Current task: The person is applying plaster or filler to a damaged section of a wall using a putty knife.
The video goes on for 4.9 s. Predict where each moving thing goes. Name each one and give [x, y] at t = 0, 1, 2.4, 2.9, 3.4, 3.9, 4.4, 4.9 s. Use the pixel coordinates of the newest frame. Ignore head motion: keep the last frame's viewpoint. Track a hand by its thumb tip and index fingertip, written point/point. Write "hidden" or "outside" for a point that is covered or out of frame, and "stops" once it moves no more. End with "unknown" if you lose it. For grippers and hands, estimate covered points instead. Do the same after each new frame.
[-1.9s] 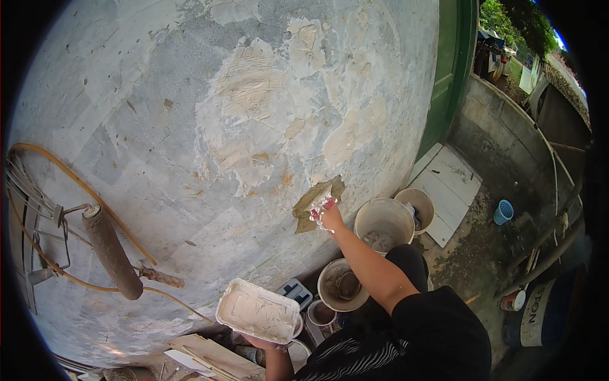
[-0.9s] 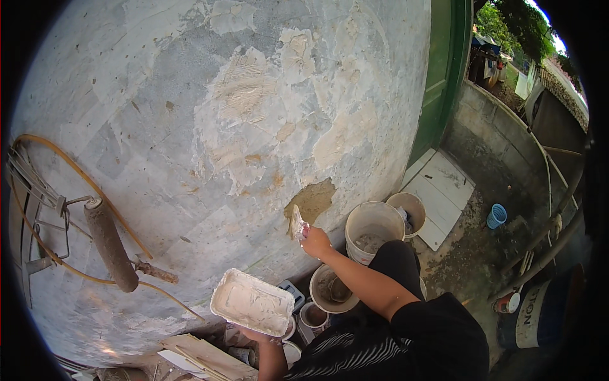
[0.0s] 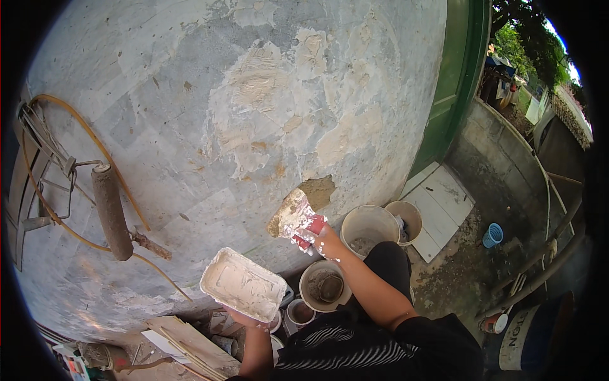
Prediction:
white plastic plaster tray: [243, 286] [238, 286] [264, 259] [259, 263] [253, 264] [238, 258] stops
red-handled putty knife: [299, 221] [315, 155] [289, 255] [304, 220] [302, 224] [288, 250] [287, 255] [284, 260]
left hand: [220, 298]/[230, 274] [215, 302]/[223, 276] [236, 268]/[251, 251] [230, 273]/[244, 253] [226, 273]/[240, 251] [216, 277]/[224, 252] stops
right hand: [300, 232]/[296, 230] [320, 158]/[320, 146] [294, 261]/[294, 254] [308, 237]/[307, 236] [306, 239]/[305, 238] [296, 263]/[295, 259] [295, 270]/[289, 264] [288, 274]/[285, 273]

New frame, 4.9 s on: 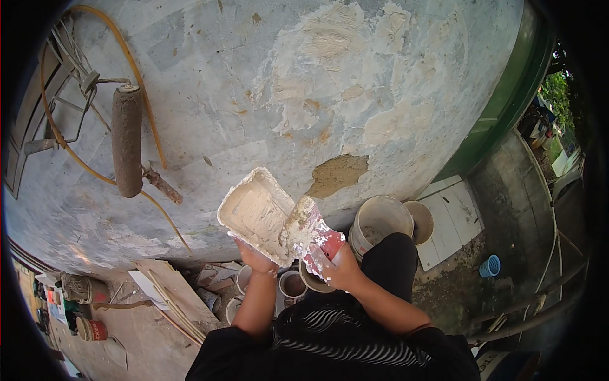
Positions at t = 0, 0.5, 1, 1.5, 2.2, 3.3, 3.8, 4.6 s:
white plastic plaster tray: [259, 216] [260, 213] [266, 218] [267, 220] [257, 243] [247, 248] [245, 247] [252, 245]
red-handled putty knife: [311, 232] [312, 237] [314, 238] [309, 240] [341, 201] [328, 176] [329, 171] [341, 186]
left hand: [230, 235]/[244, 206] [230, 239]/[245, 209] [247, 246]/[247, 215] [272, 244]/[255, 223] [232, 258]/[244, 236] [226, 266]/[234, 244] [222, 266]/[232, 244] [228, 259]/[240, 238]
right hand: [312, 248]/[308, 246] [314, 248]/[308, 242] [314, 247]/[309, 240] [312, 246]/[307, 242] [344, 201]/[340, 195] [324, 174]/[327, 170] [327, 169]/[328, 164] [344, 184]/[343, 178]

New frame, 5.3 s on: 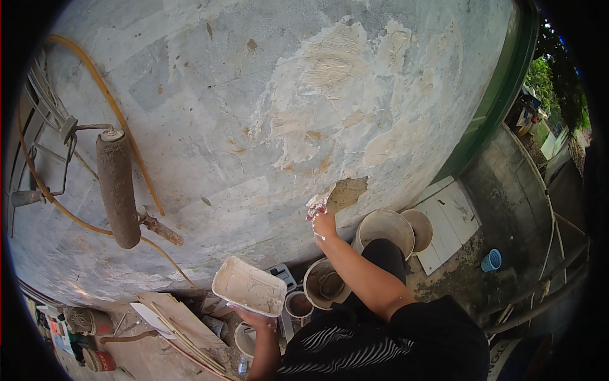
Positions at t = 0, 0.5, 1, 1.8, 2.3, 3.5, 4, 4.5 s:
white plastic plaster tray: [249, 287] [253, 285] [256, 283] [255, 285] [256, 283] [249, 286] [250, 287] [239, 297]
red-handled putty knife: [318, 205] [309, 221] [346, 194] [341, 185] [363, 188] [364, 175] [376, 169] [361, 205]
right hand: [314, 211]/[314, 204] [308, 227]/[305, 223] [350, 190]/[344, 188] [344, 173]/[339, 176] [373, 182]/[364, 180] [369, 160]/[359, 165] [385, 176]/[376, 163] [367, 198]/[361, 198]

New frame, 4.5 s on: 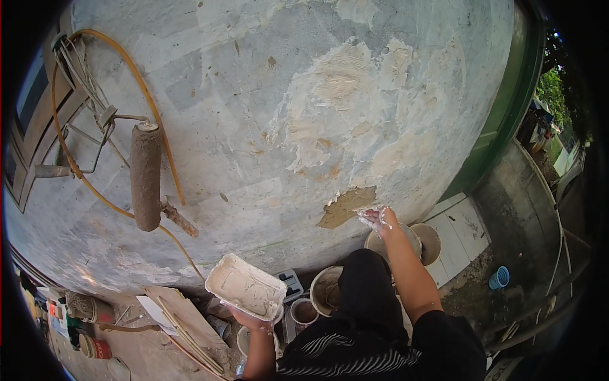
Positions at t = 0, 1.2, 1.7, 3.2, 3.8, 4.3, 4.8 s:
white plastic plaster tray: [246, 288] [237, 286] [255, 260] hidden [300, 251] [285, 274] [277, 281]
red-handled putty knife: [371, 212] [371, 192] [356, 221] [325, 257] [371, 231] [363, 202] [361, 193]
left hand: [224, 301]/[231, 279] [213, 299]/[223, 276] [227, 271]/[241, 248] unknown
right hand: [377, 207]/[371, 207] [386, 193]/[381, 183] [367, 224]/[363, 213] [328, 261]/[324, 263] [377, 232]/[372, 227] [368, 201]/[363, 198] [370, 189]/[358, 188]

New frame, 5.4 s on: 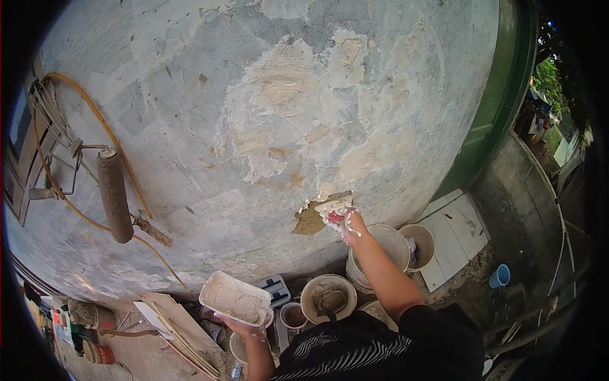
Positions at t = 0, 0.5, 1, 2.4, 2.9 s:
red-handled putty knife: [336, 211] [333, 197] [329, 217] [349, 194] [377, 182]
right hand: [341, 206]/[334, 202] [338, 191]/[333, 189] [332, 212]/[327, 208] [354, 182]/[346, 178] [388, 184]/[378, 174]

